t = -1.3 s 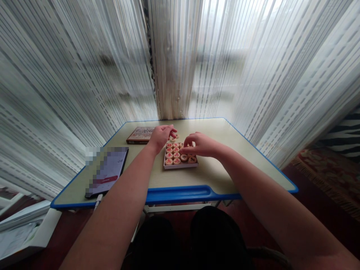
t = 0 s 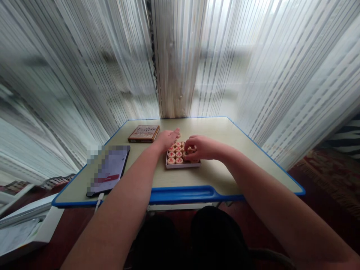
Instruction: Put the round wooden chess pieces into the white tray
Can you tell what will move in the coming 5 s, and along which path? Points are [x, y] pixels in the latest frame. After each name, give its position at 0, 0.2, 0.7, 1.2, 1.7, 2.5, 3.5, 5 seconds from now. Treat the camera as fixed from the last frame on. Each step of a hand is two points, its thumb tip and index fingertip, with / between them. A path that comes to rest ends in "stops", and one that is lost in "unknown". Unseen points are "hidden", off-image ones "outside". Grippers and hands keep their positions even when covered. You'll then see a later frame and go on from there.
round wooden chess piece: hidden hidden hidden hidden [167, 137] [185, 137] [188, 136] [189, 157]
left hand: [180, 128]/[179, 139] [180, 129]/[178, 139] [180, 129]/[178, 140] [176, 130]/[174, 139] [168, 140]/[169, 135] [186, 138]/[186, 133] [186, 136]/[186, 137] [174, 117]/[181, 128]
right hand: [186, 158]/[186, 153] [186, 159]/[186, 154] [186, 158]/[187, 156] [184, 154]/[185, 151] [185, 146]/[187, 146] [186, 142]/[185, 136] [184, 140]/[188, 135] [188, 164]/[188, 158]

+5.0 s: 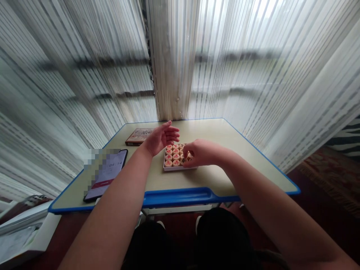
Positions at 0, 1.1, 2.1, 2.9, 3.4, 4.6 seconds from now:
round wooden chess piece: [175, 137] [175, 137] [175, 137] hidden hidden [184, 139]
left hand: [171, 119]/[178, 130] [172, 120]/[181, 131] [175, 133]/[175, 134] [179, 134]/[176, 142] [178, 134]/[175, 143] [183, 139]/[184, 131]
right hand: [185, 166]/[186, 159] [188, 165]/[184, 163] [184, 159]/[191, 163] [185, 149]/[189, 155] [185, 150]/[189, 154] [183, 143]/[183, 138]

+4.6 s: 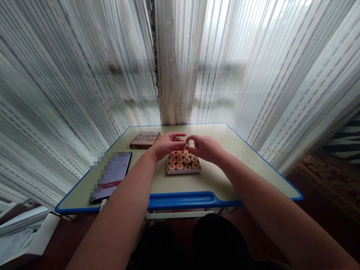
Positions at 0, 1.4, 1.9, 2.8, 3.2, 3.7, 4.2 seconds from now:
round wooden chess piece: [187, 143] [187, 144] [188, 142] [189, 160] [190, 161] [195, 164] [195, 164]
left hand: [187, 143]/[187, 135] [188, 143]/[187, 145] [187, 141]/[187, 143] [174, 127]/[178, 131] [174, 125]/[178, 132] [180, 132]/[179, 137] [179, 146]/[182, 146]
right hand: [187, 147]/[186, 142] [188, 148]/[186, 141] [187, 148]/[187, 138] [188, 170]/[186, 162] [190, 164]/[187, 162] [191, 155]/[191, 157] [178, 170]/[177, 147]

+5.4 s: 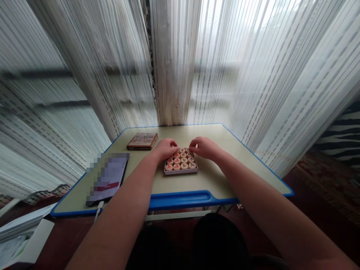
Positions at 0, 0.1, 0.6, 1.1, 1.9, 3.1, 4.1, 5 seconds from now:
right hand: [191, 148]/[190, 149] [191, 146]/[190, 148] [190, 145]/[186, 146] [190, 145]/[186, 146] [190, 146]/[187, 146] [190, 145]/[187, 146] [192, 175]/[183, 140] [190, 169]/[183, 144]

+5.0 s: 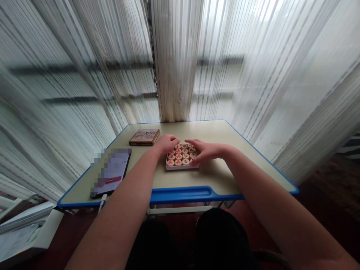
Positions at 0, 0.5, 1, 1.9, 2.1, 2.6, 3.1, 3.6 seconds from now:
right hand: [191, 165]/[184, 140] [193, 153]/[185, 146] [187, 152]/[182, 148] [186, 157]/[184, 156] [187, 159]/[184, 159] [187, 161]/[185, 160] [187, 161]/[181, 152] [191, 171]/[180, 142]

